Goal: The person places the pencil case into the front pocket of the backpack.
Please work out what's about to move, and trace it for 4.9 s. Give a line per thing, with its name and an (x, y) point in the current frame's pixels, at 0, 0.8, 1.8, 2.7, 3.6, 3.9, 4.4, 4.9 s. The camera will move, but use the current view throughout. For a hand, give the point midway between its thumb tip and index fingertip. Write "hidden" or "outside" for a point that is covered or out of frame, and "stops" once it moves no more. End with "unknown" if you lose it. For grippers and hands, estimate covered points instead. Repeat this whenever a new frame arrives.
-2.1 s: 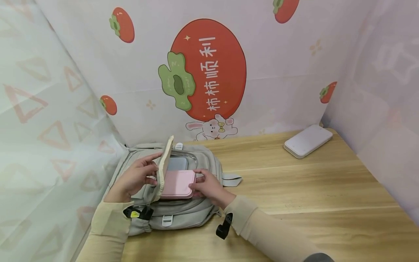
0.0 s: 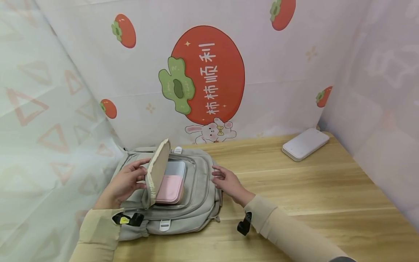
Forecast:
white pencil case: (306, 144) (306, 144) (306, 144) (306, 144) (306, 144) (305, 143) (304, 144) (295, 147)
left hand: (149, 165) (144, 165) (142, 166) (141, 165) (142, 167) stops
right hand: (212, 174) (245, 166) (278, 156) (306, 151) (310, 149) (309, 149) (306, 153) (296, 158)

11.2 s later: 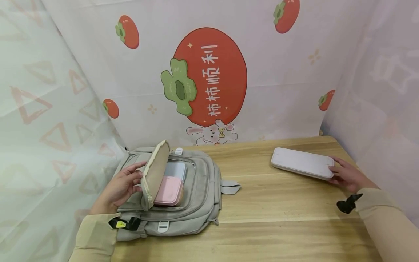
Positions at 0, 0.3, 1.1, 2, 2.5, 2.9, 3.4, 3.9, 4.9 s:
white pencil case: hidden (300, 162) (298, 163) (289, 159) (283, 158) (276, 157) (270, 157) (264, 158) (254, 157)

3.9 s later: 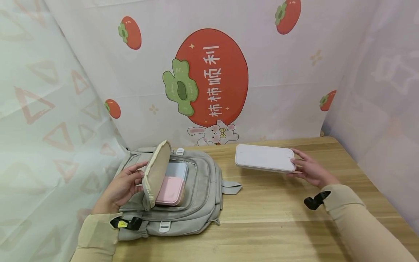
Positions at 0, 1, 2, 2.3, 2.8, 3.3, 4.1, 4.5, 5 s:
white pencil case: (265, 159) (255, 157) (243, 161) (238, 163) (231, 164) (226, 164) (215, 164) (211, 164) (207, 165)
right hand: (290, 154) (282, 152) (269, 155) (264, 157) (257, 158) (251, 158) (240, 158) (236, 158) (233, 159)

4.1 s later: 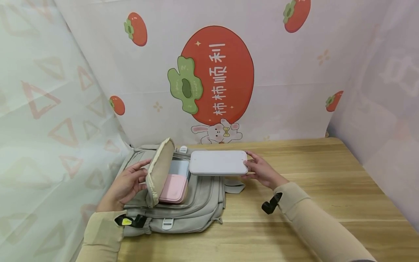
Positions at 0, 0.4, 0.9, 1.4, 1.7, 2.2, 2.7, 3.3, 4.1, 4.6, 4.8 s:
white pencil case: (219, 163) (215, 163) (211, 164) (208, 163) (205, 164) (202, 166) (200, 167) (194, 168) (189, 167) (186, 167) (185, 167)
left hand: (149, 166) (149, 166) (149, 166) (149, 166) (149, 167) (150, 166) (150, 166) (152, 166) (163, 166) stops
right hand: (244, 157) (240, 157) (236, 158) (234, 158) (232, 158) (228, 160) (225, 161) (217, 164) (210, 163) (203, 162) (202, 162)

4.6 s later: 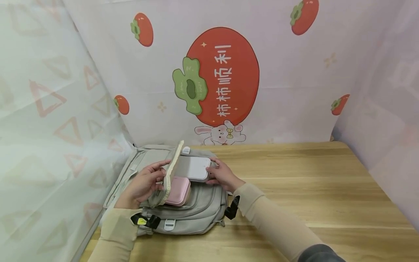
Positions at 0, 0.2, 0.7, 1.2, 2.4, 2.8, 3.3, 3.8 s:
left hand: (168, 167) (168, 167) (168, 167) (169, 167) (174, 171) (188, 177) (196, 183) (199, 176)
right hand: (207, 164) (205, 164) (199, 163) (195, 164) (197, 169) (219, 178) (237, 182) (256, 183)

